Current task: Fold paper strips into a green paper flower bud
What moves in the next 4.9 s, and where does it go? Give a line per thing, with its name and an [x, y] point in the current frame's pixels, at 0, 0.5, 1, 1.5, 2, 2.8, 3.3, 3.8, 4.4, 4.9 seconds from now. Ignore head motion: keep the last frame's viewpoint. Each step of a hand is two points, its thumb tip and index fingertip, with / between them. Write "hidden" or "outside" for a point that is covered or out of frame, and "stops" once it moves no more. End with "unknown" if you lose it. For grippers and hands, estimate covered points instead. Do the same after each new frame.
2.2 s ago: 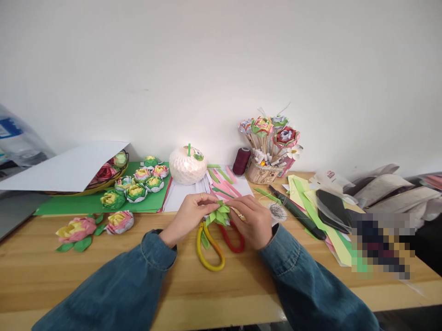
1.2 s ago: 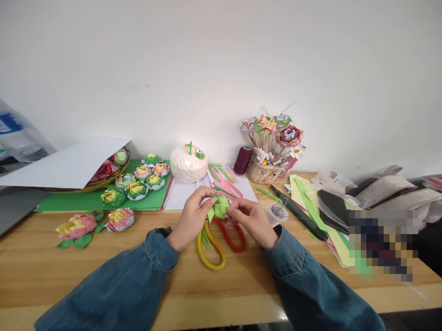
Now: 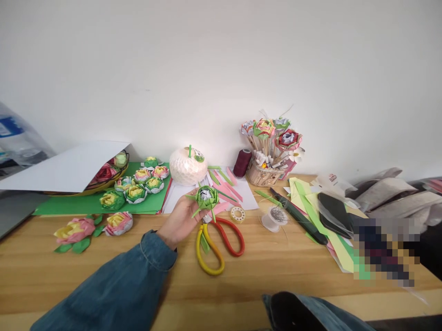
green paper flower bud: [207, 198] [204, 202] [210, 213] [212, 224] [215, 214] [218, 222] [217, 224] [215, 221] [216, 224] [217, 216]
left hand: [203, 194]/[203, 190] [201, 191]/[204, 190] [210, 193]/[211, 199] [218, 207]/[219, 208] [221, 210]/[226, 197] [221, 208]/[220, 209] [220, 210]/[217, 208] [218, 207]/[215, 207] [215, 213]/[219, 210] [220, 224]/[229, 200]

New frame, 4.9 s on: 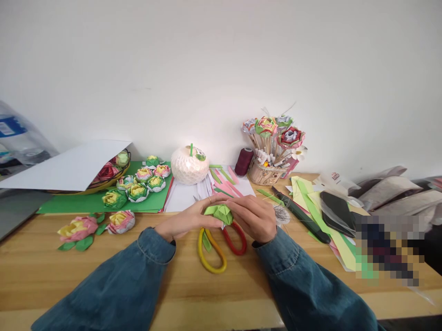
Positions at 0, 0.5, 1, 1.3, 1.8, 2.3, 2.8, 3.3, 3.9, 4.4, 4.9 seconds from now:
green paper flower bud: [220, 215] [216, 200] [216, 198] [215, 198] [213, 198] [212, 199] [216, 197] [219, 199] [220, 207] [222, 218] [220, 223]
left hand: [223, 223]/[231, 199] [214, 205]/[222, 186] [215, 205]/[220, 186] [218, 204]/[219, 185] [217, 200]/[216, 187] [221, 203]/[219, 189] [222, 206]/[220, 184] [217, 206]/[225, 189] [216, 200]/[224, 195] [223, 205]/[219, 206] [222, 207]/[219, 206]
right hand: [231, 212]/[223, 208] [230, 197]/[228, 204] [223, 203]/[226, 211] [223, 203]/[226, 212] [222, 204]/[225, 210] [226, 207]/[221, 195] [232, 202]/[222, 189] [230, 204]/[224, 190] [227, 203]/[221, 193] [224, 206]/[226, 207] [223, 209]/[227, 210]

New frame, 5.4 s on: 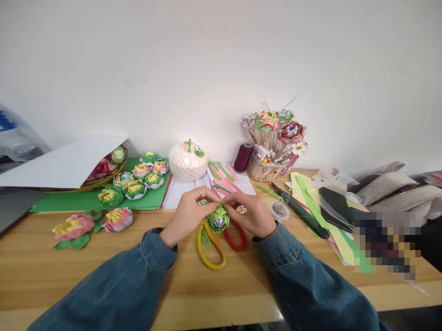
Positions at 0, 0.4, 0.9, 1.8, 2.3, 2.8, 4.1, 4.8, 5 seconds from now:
green paper flower bud: [218, 218] [222, 210] [214, 196] [213, 197] [214, 195] [216, 203] [221, 223] stops
left hand: [219, 203]/[219, 203] [228, 211]/[233, 204] [217, 203]/[218, 186] [227, 205]/[216, 186] [214, 200]/[219, 177] [222, 209]/[225, 190] [221, 208]/[220, 205] [221, 212]/[220, 208] [221, 210]/[219, 208]
right hand: [226, 206]/[222, 205] [233, 203]/[226, 201] [226, 197]/[227, 206] [223, 198]/[227, 208] [237, 192]/[235, 189] [226, 204]/[219, 198] [222, 210]/[224, 206] [220, 214]/[224, 212] [220, 211]/[224, 211]

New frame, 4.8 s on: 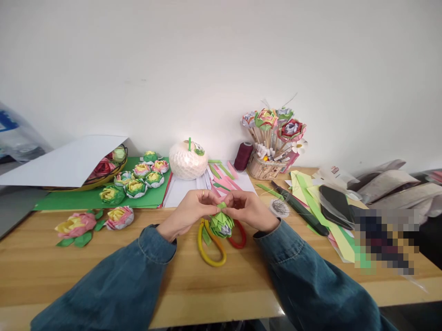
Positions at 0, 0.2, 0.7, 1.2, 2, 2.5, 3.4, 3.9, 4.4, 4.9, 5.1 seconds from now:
green paper flower bud: [221, 223] [220, 221] [221, 217] [219, 218] [218, 219] [221, 210] [215, 201] [215, 200] [215, 200] [222, 203] [224, 204]
left hand: [221, 210]/[220, 206] [221, 208]/[219, 206] [220, 204]/[219, 202] [219, 203]/[218, 202] [220, 205]/[217, 205] [225, 209]/[231, 195] [214, 203]/[222, 188] [222, 204]/[222, 190] [225, 204]/[221, 190] [222, 211]/[226, 196] [222, 208]/[229, 198]
right hand: [220, 211]/[224, 210] [220, 209]/[224, 209] [224, 209]/[228, 205] [222, 205]/[226, 209] [222, 207]/[222, 206] [229, 206]/[222, 205] [222, 201]/[226, 206] [222, 199]/[225, 205] [221, 199]/[225, 205] [235, 188]/[229, 186] [231, 190]/[225, 188]

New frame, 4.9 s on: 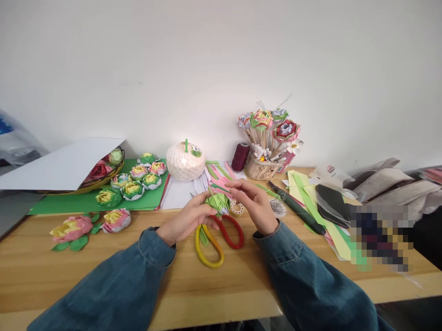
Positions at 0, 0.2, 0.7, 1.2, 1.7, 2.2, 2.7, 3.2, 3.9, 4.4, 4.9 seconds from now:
green paper flower bud: [218, 203] [221, 205] [222, 212] [220, 215] [218, 221] [216, 218] [219, 213] [211, 197] [210, 197] [211, 199] [208, 200]
left hand: [218, 211]/[222, 197] [219, 209]/[225, 198] [216, 195]/[225, 199] [219, 201]/[217, 202] [219, 206]/[215, 204] [216, 204]/[213, 205] [221, 203]/[225, 198] [213, 202]/[217, 186] [216, 204]/[214, 188] [214, 203]/[214, 188] [206, 187]/[215, 192]
right hand: [231, 189]/[225, 186] [227, 191]/[221, 189] [222, 197]/[224, 198] [221, 202]/[228, 202] [219, 207]/[223, 203] [219, 205]/[222, 205] [227, 201]/[225, 204] [221, 196]/[219, 205] [216, 200]/[221, 210] [216, 201]/[221, 210] [220, 196]/[226, 201]

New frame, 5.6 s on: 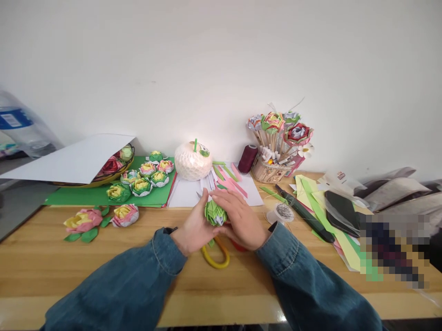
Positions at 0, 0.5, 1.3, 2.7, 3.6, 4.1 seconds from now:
green paper flower bud: [215, 212] [229, 206] [239, 209] [221, 202] [211, 206] [216, 210]
left hand: [210, 187]/[227, 194] [209, 191]/[219, 185] [231, 231]/[227, 183] [234, 212]/[230, 190] [222, 200]/[220, 203] [220, 199]/[223, 205]
right hand: [211, 235]/[210, 196] [225, 214]/[219, 194] [224, 212]/[229, 199] [247, 203]/[235, 182] [220, 217]/[223, 210] [213, 225]/[218, 192]

